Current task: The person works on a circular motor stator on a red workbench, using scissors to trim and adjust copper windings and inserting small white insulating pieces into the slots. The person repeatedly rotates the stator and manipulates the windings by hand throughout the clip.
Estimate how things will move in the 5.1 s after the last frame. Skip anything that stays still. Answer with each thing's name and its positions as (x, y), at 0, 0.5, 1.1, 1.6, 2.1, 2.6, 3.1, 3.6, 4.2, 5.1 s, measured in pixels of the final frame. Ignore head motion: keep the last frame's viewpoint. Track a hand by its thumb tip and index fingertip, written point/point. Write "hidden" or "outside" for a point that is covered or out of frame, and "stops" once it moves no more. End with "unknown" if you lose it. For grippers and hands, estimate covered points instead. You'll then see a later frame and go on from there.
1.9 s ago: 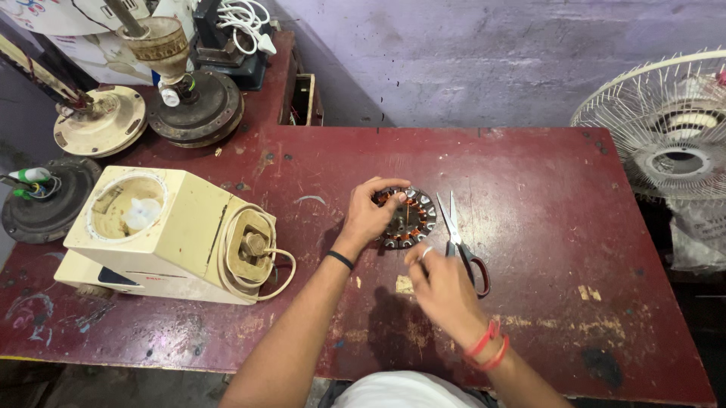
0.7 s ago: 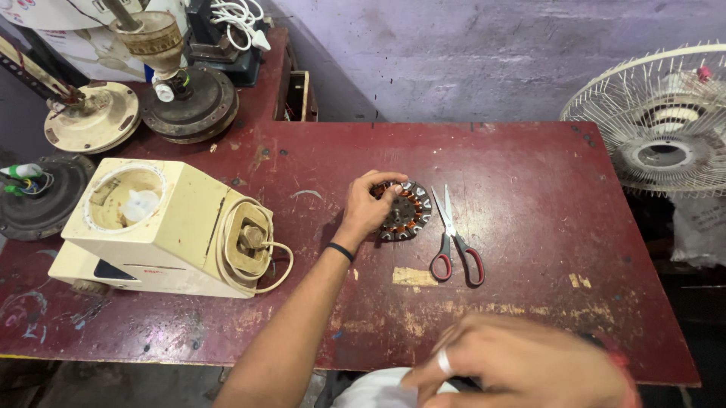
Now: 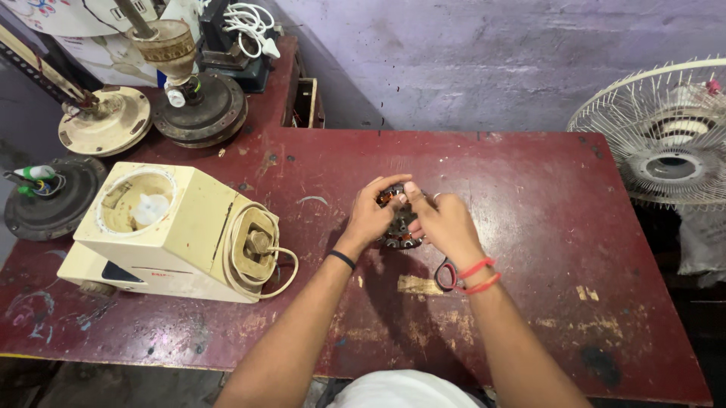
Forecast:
left hand: (402, 199)/(407, 178) (396, 206)/(415, 200) (402, 201)/(412, 202) (400, 198)/(406, 182) (396, 197)/(404, 184) (401, 196)/(405, 185) stops
right hand: (410, 189)/(413, 215) (419, 226)/(415, 227) (422, 191)/(420, 191) (416, 180)/(416, 178) (429, 190)/(428, 188) (426, 201)/(426, 198) (420, 200)/(422, 193) (418, 207)/(420, 197) (429, 219)/(422, 222) (423, 210)/(423, 214)

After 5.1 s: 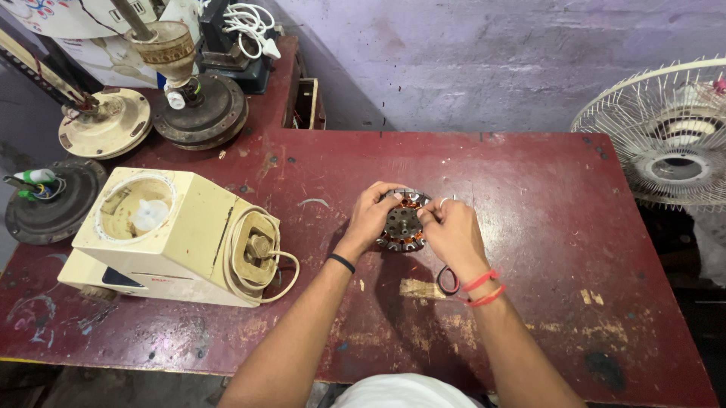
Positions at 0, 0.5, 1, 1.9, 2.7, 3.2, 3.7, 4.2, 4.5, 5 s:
thin copper wire strand: hidden hidden hidden hidden hidden (399, 282) (408, 276) (418, 269) (425, 264) (420, 261)
left hand: (398, 196)/(405, 192) (398, 196)/(406, 192) (407, 200)/(406, 193) (411, 202)/(406, 194) (411, 200)/(407, 192) (407, 206)/(412, 194) (408, 202)/(409, 183) (407, 202)/(406, 183) (403, 203)/(411, 188) (405, 204)/(419, 194)
right hand: (424, 212)/(424, 216) (424, 222)/(427, 225) (424, 233)/(425, 238) (412, 275)/(410, 276) (423, 244)/(437, 253) (418, 207)/(416, 209) (423, 213)/(420, 214) (423, 219)/(418, 198) (422, 219)/(416, 199) (422, 220)/(422, 206)

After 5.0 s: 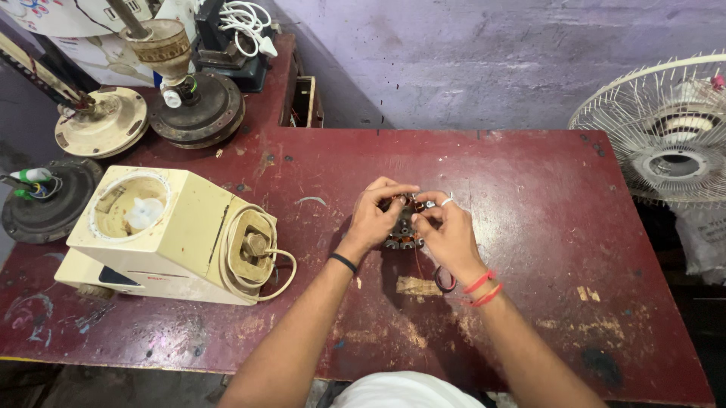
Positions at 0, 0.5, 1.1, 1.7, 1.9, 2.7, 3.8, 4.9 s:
left hand: (400, 201)/(414, 190) (397, 205)/(410, 205) (404, 198)/(401, 175) (403, 199)/(403, 182) (405, 199)/(405, 182) (406, 200)/(408, 185) (405, 196)/(403, 190) (413, 199)/(406, 192)
right hand: (417, 217)/(417, 203) (422, 237)/(414, 236) (418, 178)/(421, 180) (427, 194)/(430, 194) (427, 200)/(430, 200) (424, 199)/(426, 197) (428, 227)/(430, 229) (407, 281)/(404, 284)

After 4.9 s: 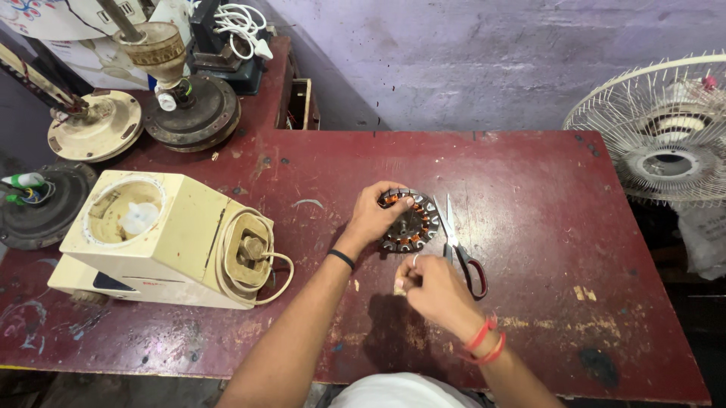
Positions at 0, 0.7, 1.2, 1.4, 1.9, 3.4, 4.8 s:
left hand: (411, 199)/(404, 192) (402, 200)/(400, 193) (403, 200)/(398, 193) (404, 200)/(399, 192) (403, 198)/(398, 191) (403, 197)/(403, 176) (403, 198)/(402, 186)
right hand: (405, 281)/(401, 284) (381, 324)/(381, 324) (373, 312)/(383, 314) (364, 308)/(376, 310) (372, 386)/(389, 384) (416, 200)/(413, 208) (415, 180)/(417, 180)

